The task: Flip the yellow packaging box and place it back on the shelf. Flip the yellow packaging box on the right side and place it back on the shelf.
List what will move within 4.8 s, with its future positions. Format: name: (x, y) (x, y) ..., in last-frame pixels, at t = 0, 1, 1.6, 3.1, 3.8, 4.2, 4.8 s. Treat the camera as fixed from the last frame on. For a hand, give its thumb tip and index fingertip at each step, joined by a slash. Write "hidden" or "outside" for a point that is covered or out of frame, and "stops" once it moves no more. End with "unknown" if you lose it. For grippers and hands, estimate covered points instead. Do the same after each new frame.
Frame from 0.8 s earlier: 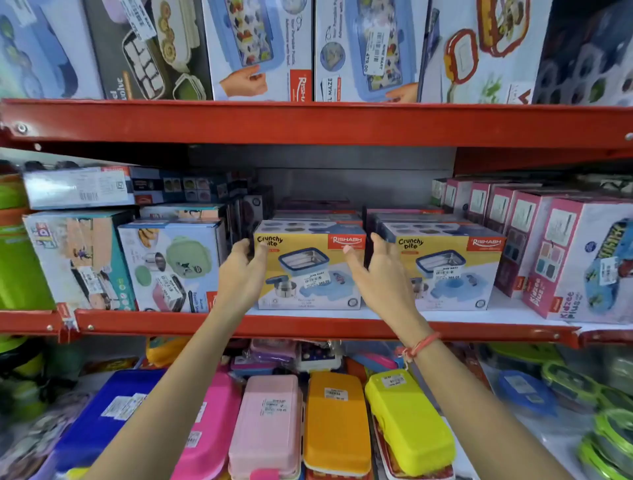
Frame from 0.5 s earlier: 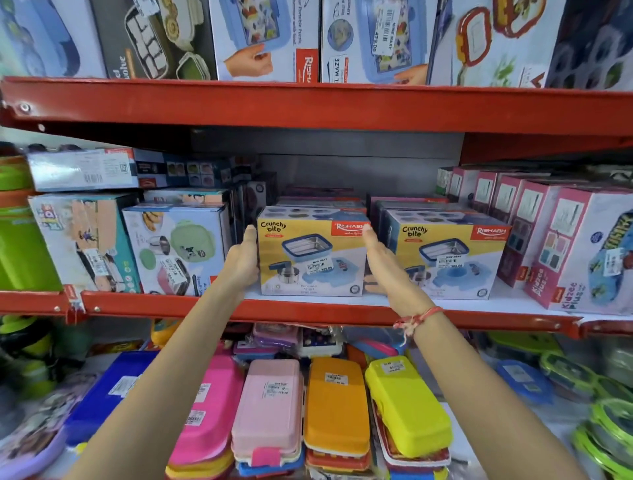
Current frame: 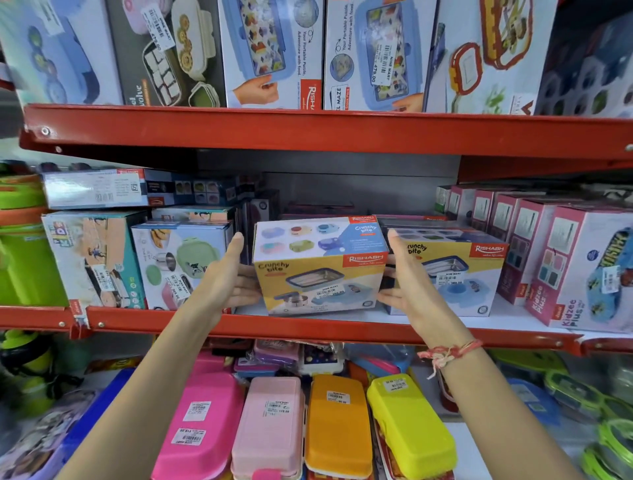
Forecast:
yellow and purple Crunchy Bite box: (452, 274) (452, 274) (452, 274) (452, 274) (465, 272) (492, 257) (461, 251)
left hand: (243, 235)/(263, 275) (256, 256)/(261, 264) (263, 286)/(263, 268) (374, 247)/(376, 236) (408, 241)/(406, 267) (430, 222)/(433, 256) (412, 292)/(402, 254)
right hand: (390, 230)/(373, 254) (378, 239)/(369, 254) (361, 281)/(364, 255) (471, 252)/(465, 238) (537, 238)/(504, 258) (577, 221)/(550, 241) (515, 271)/(521, 238)

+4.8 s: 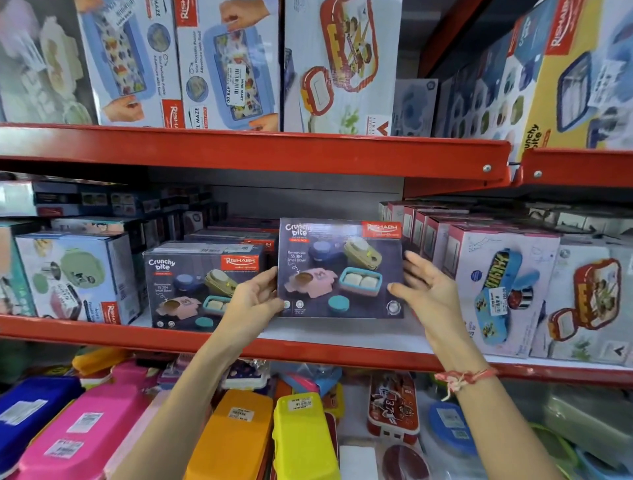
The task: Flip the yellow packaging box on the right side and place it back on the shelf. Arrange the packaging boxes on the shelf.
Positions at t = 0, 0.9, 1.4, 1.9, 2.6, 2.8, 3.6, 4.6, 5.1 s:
yellow and purple Crunchy Bite box: (340, 268) (338, 291) (337, 291) (337, 291) (337, 291) (337, 291) (337, 291) (336, 296) (336, 300)
left hand: (279, 308)/(280, 269) (283, 326)/(278, 283) (253, 311)/(259, 292) (144, 292)/(166, 286) (57, 280)/(141, 280) (63, 278)/(142, 280) (143, 310)/(170, 307) (252, 290)/(279, 293) (238, 299)/(276, 300)
right hand: (390, 290)/(404, 256) (375, 318)/(392, 283) (354, 299)/(366, 276) (259, 286)/(263, 275) (278, 280)/(258, 288) (274, 282)/(255, 289) (304, 302)/(285, 304) (408, 297)/(394, 299) (415, 309)/(395, 309)

